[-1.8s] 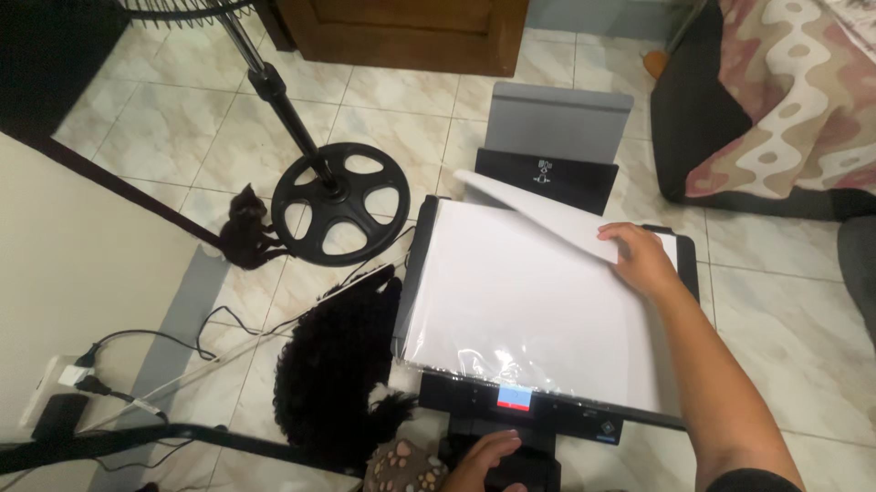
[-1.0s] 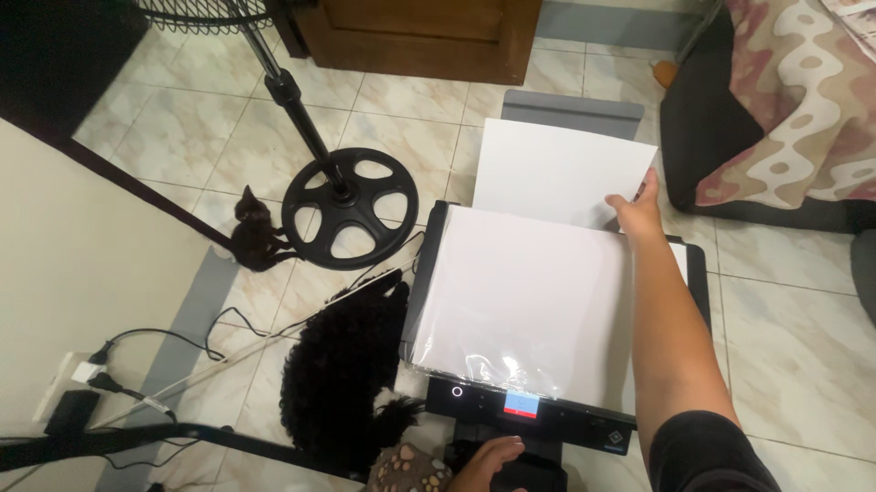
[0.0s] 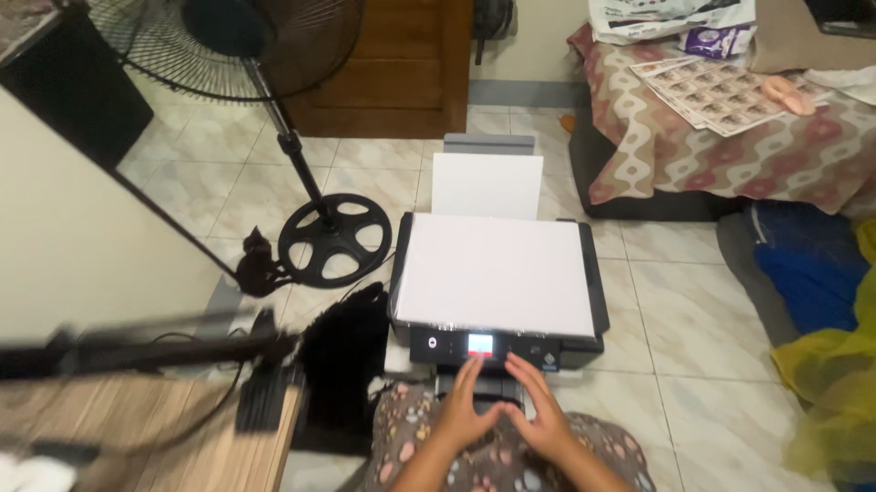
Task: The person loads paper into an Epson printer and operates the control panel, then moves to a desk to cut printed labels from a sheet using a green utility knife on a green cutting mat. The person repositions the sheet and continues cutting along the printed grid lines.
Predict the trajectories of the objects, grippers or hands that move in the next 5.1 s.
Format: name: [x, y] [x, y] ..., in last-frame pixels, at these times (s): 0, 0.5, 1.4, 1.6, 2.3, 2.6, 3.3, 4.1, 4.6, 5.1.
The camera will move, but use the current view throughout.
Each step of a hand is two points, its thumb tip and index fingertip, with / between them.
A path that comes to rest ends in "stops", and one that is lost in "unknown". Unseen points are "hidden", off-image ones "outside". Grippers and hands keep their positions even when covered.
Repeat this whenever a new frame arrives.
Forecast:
black Epson printer scanner lid: [497, 277] [497, 277] [497, 277] [497, 277] [497, 277] [497, 277] [512, 230] [504, 233] [497, 215] [492, 203]
left hand: [505, 407]/[479, 353] [508, 421]/[487, 365] [518, 418]/[500, 360] [516, 414]/[497, 357] [487, 374]/[467, 330] [409, 302]/[377, 283] [414, 291]/[406, 285] [416, 288]/[396, 286] [406, 254]/[373, 267] [402, 231]/[368, 252]
right hand: [505, 408]/[508, 366] [510, 409]/[500, 367] [520, 410]/[509, 369] [518, 407]/[508, 367] [532, 360]/[529, 325] [612, 272]/[622, 261] [637, 267]/[629, 273] [631, 261]/[630, 268] [627, 220]/[638, 244] [620, 197]/[644, 217]

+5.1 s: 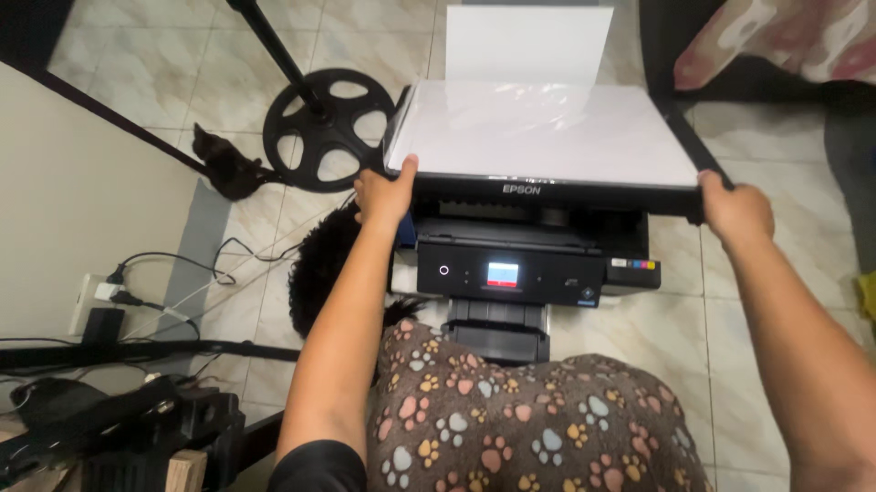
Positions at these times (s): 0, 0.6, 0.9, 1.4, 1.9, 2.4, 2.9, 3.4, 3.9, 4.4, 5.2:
paper pack in clear plastic sleeve: [537, 133] [537, 133] [537, 133] [537, 133] [545, 137] [561, 148] [565, 161] stops
black Epson printer scanner lid: [546, 148] [544, 142] [554, 146] [559, 182] stops
left hand: [416, 157]/[371, 174] [410, 152]/[370, 166] [395, 173]/[366, 189] [466, 300]/[450, 275] [439, 295]/[449, 276] [448, 291]/[454, 274] [448, 296]/[456, 278] [453, 302]/[460, 284] [455, 306]/[463, 287] [459, 307]/[467, 289] [473, 308]/[479, 289]
right hand: [705, 168]/[724, 198] [696, 173]/[706, 207] [721, 210]/[723, 215] [615, 294]/[634, 259] [552, 207]/[570, 178] [578, 208]/[584, 198] [598, 220]/[599, 219] [589, 218]/[590, 216] [587, 208]/[587, 206] [591, 205]/[589, 200] [587, 211]/[587, 201]

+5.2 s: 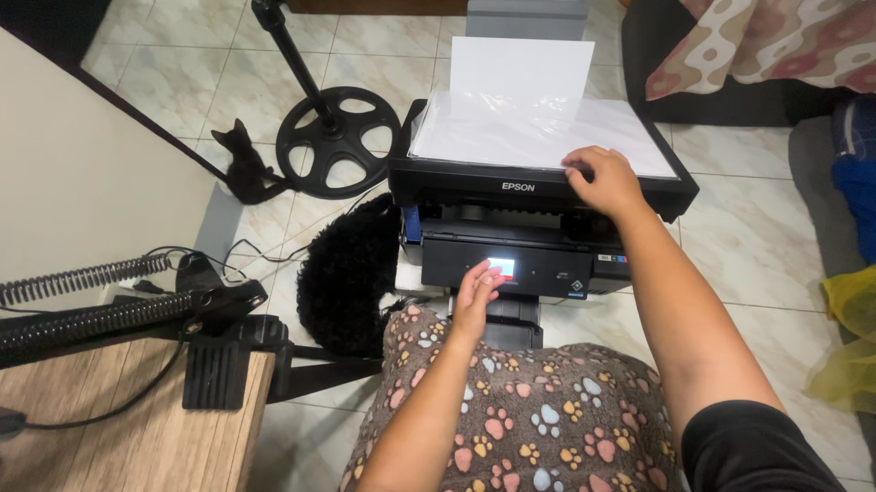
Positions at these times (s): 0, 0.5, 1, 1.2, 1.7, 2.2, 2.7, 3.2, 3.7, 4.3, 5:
paper pack in clear plastic sleeve: [538, 134] [538, 134] [537, 134] [537, 134] [533, 136] [536, 138] [533, 139] [533, 143] [532, 150] [526, 149] [525, 160]
left hand: [486, 279]/[488, 263] [488, 278]/[490, 262] [489, 277]/[490, 262] [490, 277]/[491, 262] [490, 277]/[492, 261] [492, 276]/[494, 260] [492, 276]/[493, 262] [492, 278]/[494, 263] [454, 282]/[457, 266] [429, 291]/[437, 273] [437, 282]/[444, 267]
right hand: [569, 173]/[568, 165] [570, 173]/[565, 167] [557, 169]/[558, 165] [556, 166]/[557, 164] [551, 166]/[553, 166] [562, 170]/[563, 169] [550, 187]/[550, 163] [549, 187]/[547, 174] [550, 192]/[544, 180] [548, 207]/[540, 176] [545, 196]/[544, 196]

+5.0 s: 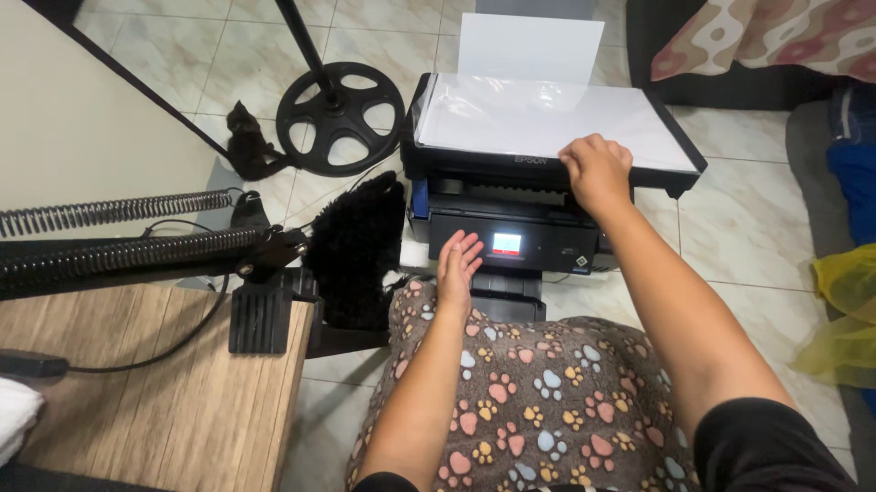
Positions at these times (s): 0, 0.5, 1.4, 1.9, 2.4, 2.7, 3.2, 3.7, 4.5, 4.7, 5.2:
paper pack in clear plastic sleeve: [547, 120] [554, 151] [546, 142] [540, 123] [533, 114] [536, 110] [536, 104] [537, 108] [522, 112] stops
left hand: [455, 244]/[461, 230] [455, 242]/[462, 229] [454, 241]/[461, 228] [459, 241]/[466, 229] [460, 246]/[468, 233] [461, 247]/[469, 234] [462, 244]/[470, 231] [462, 247]/[465, 232] [534, 337]/[521, 283] [537, 320]/[528, 268] [546, 290]/[539, 244]
right hand: [565, 158]/[564, 158] [571, 208]/[569, 204] [568, 200]/[553, 187] [555, 165]/[546, 157] [549, 148]/[540, 144] [555, 141]/[544, 138] [555, 140]/[543, 134] [569, 160]/[561, 149] [542, 329]/[542, 288] [541, 312]/[535, 275] [547, 283]/[540, 252]

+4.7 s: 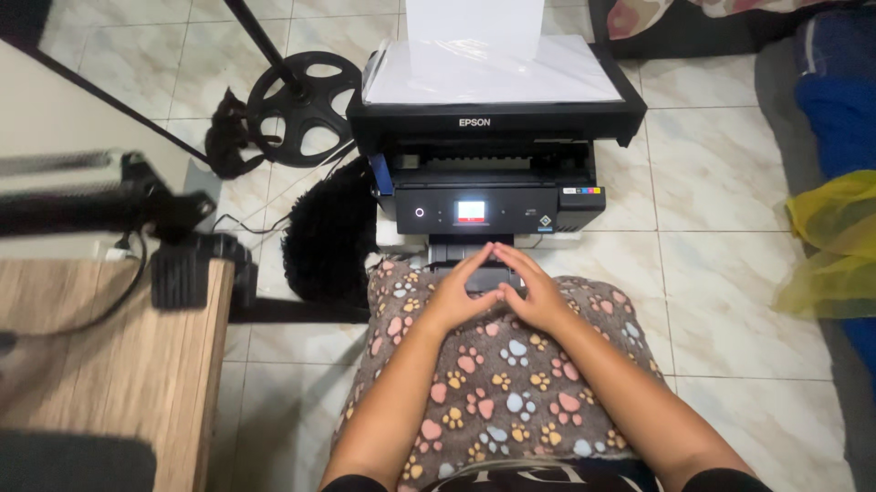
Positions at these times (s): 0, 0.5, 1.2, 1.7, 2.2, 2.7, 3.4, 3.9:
left hand: [500, 297]/[490, 243] [513, 267]/[505, 221] [509, 285]/[501, 238] [533, 389]/[523, 323] outside/[575, 449] outside outside outside
right hand: [503, 288]/[495, 250] [516, 261]/[507, 229] [510, 278]/[501, 245] [545, 372]/[543, 326] outside/[592, 463] outside outside outside

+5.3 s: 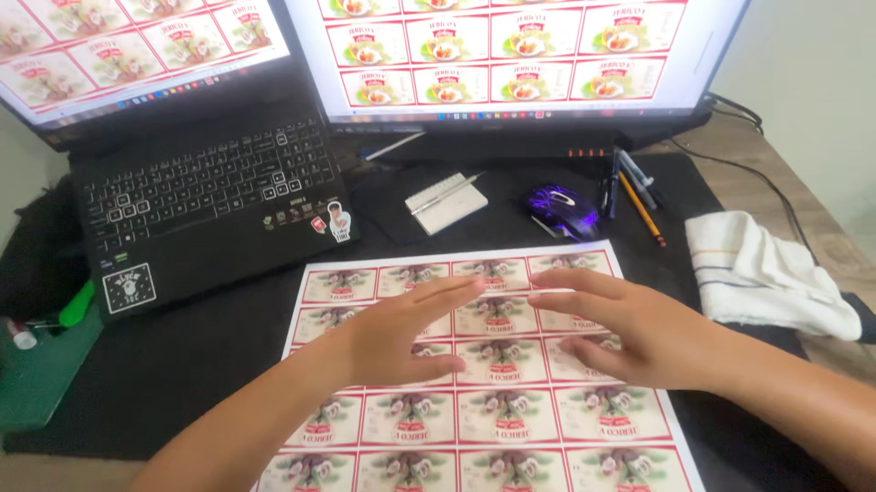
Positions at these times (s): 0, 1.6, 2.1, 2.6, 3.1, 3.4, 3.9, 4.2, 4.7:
beige water bottle: hidden outside outside [86, 324] [133, 308] [126, 302] [117, 307] [115, 309] [122, 298]
green cutting mat: [41, 372] [41, 372] [41, 372] [41, 372] [41, 372] outside outside outside outside
left hand: [457, 368]/[482, 283] outside outside [134, 374]/[32, 308] [36, 391]/outside outside outside outside outside

